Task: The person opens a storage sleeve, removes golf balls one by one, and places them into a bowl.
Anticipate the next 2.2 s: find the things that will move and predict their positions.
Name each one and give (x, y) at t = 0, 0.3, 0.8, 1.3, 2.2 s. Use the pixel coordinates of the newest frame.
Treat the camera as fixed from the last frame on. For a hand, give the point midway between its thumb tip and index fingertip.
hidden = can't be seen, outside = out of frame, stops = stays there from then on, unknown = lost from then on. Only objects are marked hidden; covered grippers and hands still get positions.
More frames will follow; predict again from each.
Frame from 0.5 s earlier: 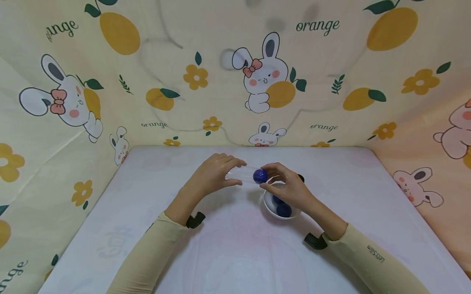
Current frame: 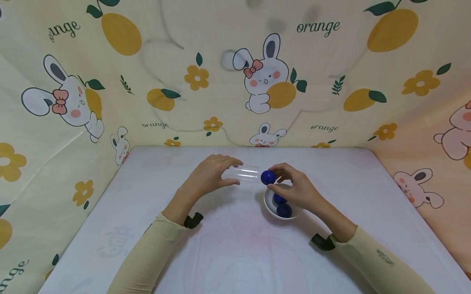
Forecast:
blue golf ball: (268, 177) (272, 185) (274, 193) (273, 203) (273, 203)
right hand: (272, 179) (277, 186) (279, 195) (280, 196) (294, 182)

